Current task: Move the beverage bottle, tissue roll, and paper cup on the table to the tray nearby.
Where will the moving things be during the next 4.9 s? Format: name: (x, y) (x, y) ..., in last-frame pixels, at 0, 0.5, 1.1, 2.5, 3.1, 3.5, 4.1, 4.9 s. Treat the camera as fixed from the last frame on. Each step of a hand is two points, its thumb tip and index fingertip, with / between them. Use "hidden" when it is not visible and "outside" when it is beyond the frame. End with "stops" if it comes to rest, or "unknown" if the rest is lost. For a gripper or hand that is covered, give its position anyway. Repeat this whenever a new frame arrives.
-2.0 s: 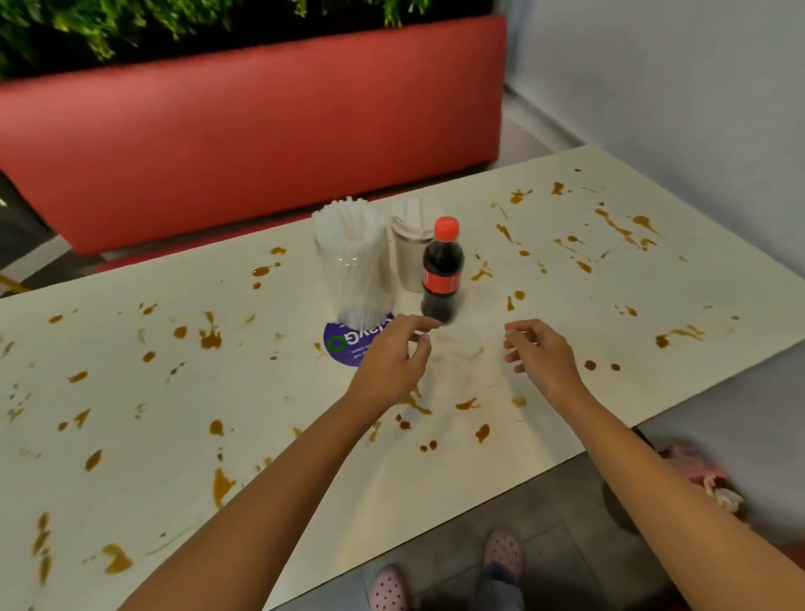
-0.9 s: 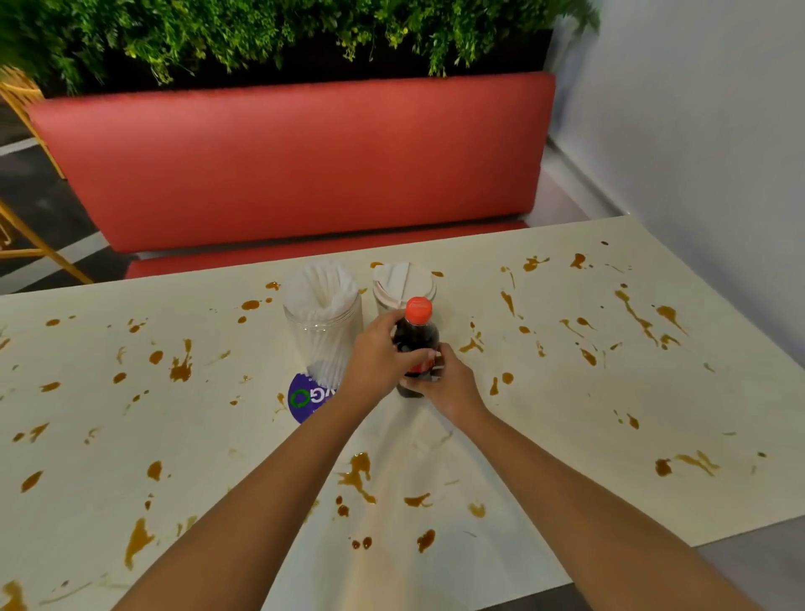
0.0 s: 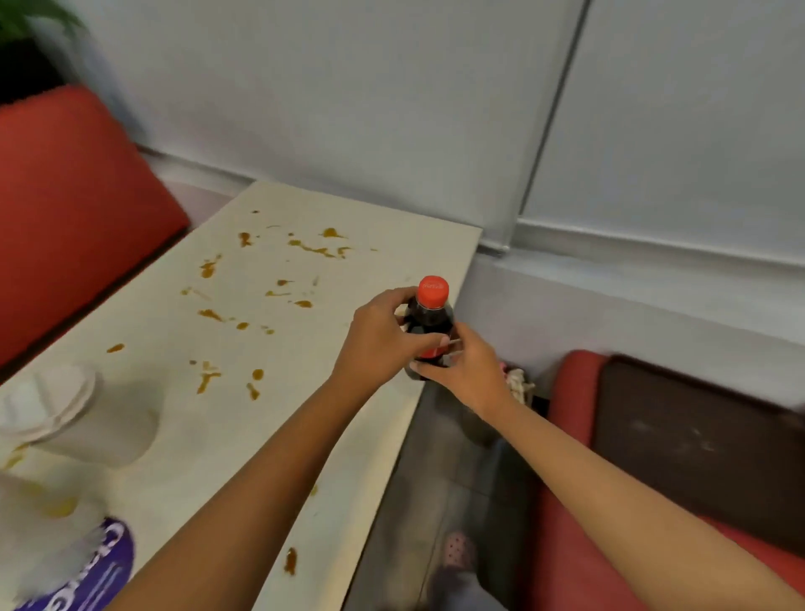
cola bottle with red cap: (429, 328) (640, 339) (656, 384) (656, 363) stops
clear jar of white straws: (44, 542) (44, 542) (44, 542) (44, 542) (44, 542) (44, 542) (44, 542) outside
left hand: (448, 336)/(429, 284) (655, 359)/(653, 314) (668, 394)/(669, 366) (643, 356)/(633, 330) (564, 332)/(562, 305) (395, 337)/(396, 322) (50, 565)/(28, 558) outside
right hand: (409, 363)/(430, 333) (601, 365)/(623, 337) (634, 403)/(647, 388) (655, 387)/(674, 380) (588, 319)/(598, 308) (430, 314)/(436, 300) (135, 475)/(136, 446) outside/(8, 469)

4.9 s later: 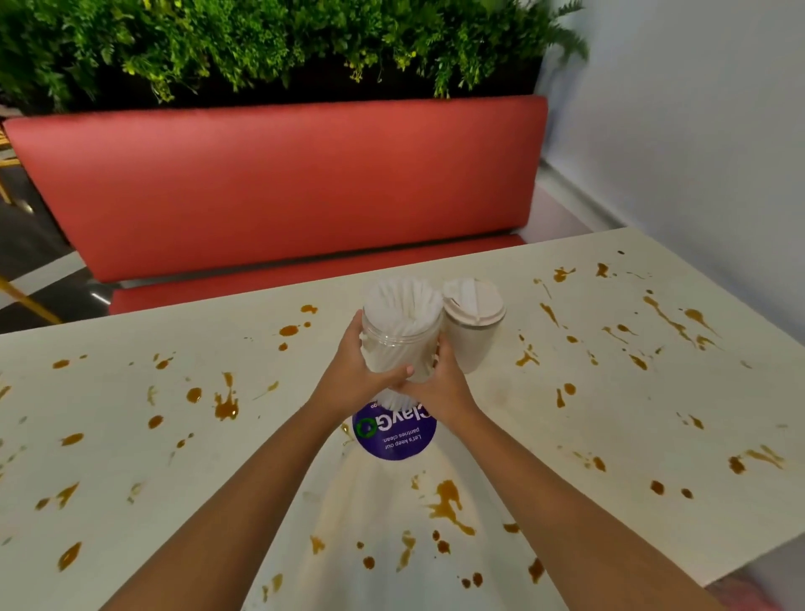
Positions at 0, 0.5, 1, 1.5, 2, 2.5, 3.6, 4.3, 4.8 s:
clear jar of white straws: (401, 338) (446, 376) (653, 433) outside outside outside outside stops
left hand: (416, 365)/(376, 304) (454, 404)/(423, 330) (700, 483)/(665, 375) outside outside outside outside outside outside
right hand: (378, 378)/(428, 324) (426, 418)/(478, 364) (643, 475)/(715, 436) outside outside outside outside outside outside

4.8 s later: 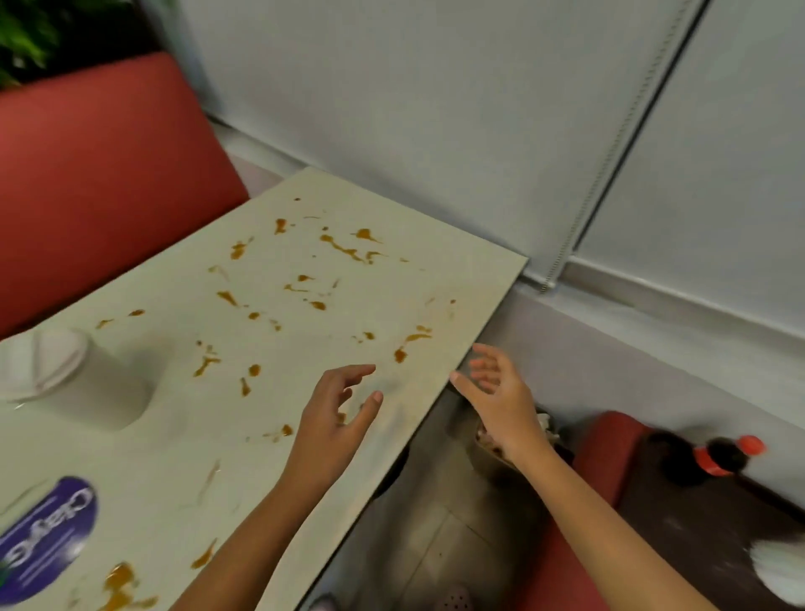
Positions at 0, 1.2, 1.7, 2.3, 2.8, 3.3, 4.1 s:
beige lidded cup: (73, 380) (68, 375) (87, 367) (330, 303) (647, 376) outside (802, 606)
left hand: (381, 391)/(381, 368) (78, 400)/(19, 360) (94, 393)/(63, 341) (335, 338)/(318, 269) (652, 423)/(656, 342) outside outside/(802, 571)
right hand: (451, 370)/(466, 345) (90, 412)/(131, 348) (88, 422)/(129, 350) (313, 356)/(355, 300) (583, 411)/(635, 373) (754, 591)/outside (731, 594)/(796, 606)

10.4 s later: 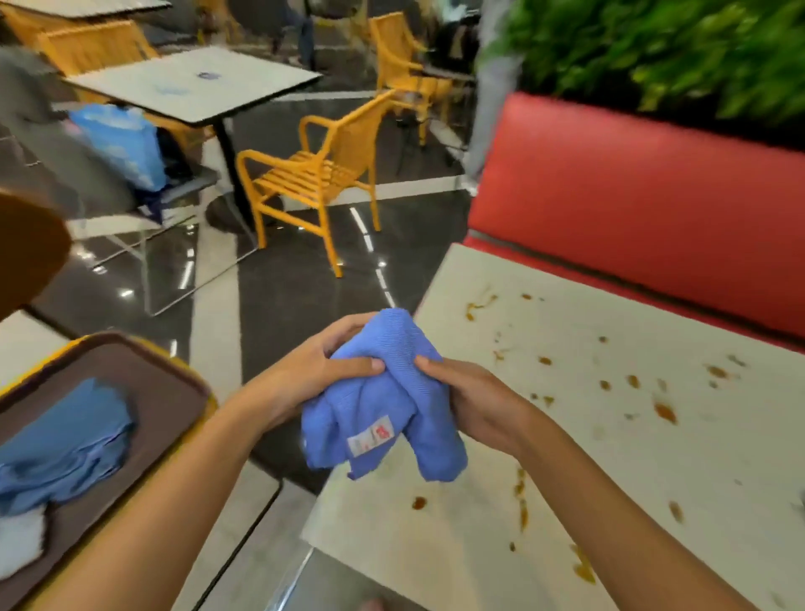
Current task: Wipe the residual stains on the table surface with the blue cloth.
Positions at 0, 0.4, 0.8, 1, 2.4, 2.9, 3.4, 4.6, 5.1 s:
bright blue cloth: (385, 397) (686, 461) outside outside outside outside outside outside outside
left hand: (393, 368)/(394, 320) (627, 366)/(617, 334) outside outside outside outside outside outside outside
right hand: (406, 358)/(385, 368) (738, 403)/(710, 385) outside outside outside outside outside outside outside

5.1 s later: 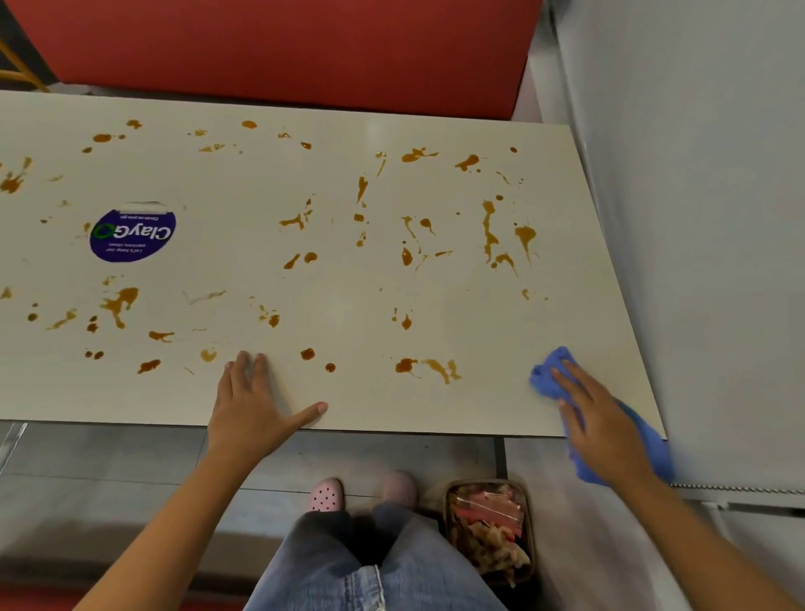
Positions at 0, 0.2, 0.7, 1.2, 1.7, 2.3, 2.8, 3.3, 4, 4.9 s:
bright blue cloth: (601, 418) (626, 412) (581, 415) (549, 387) (584, 406) (510, 412) (467, 411) (463, 386) (470, 372) (386, 382)
left hand: (324, 403)/(256, 350) (322, 402)/(255, 349) (331, 401)/(255, 354) (323, 401)/(255, 350) (323, 402)/(255, 354) (320, 403)/(256, 353) (318, 403)/(255, 351) (315, 401)/(254, 350) (318, 396)/(260, 358) (194, 392)/(123, 416)
right hand: (562, 402)/(552, 369) (603, 367)/(603, 342) (548, 389)/(550, 354) (522, 343)/(536, 319) (545, 367)/(543, 339) (471, 392)/(455, 364) (418, 384)/(412, 354) (442, 344)/(454, 318) (450, 336)/(458, 311) (349, 347)/(347, 329)

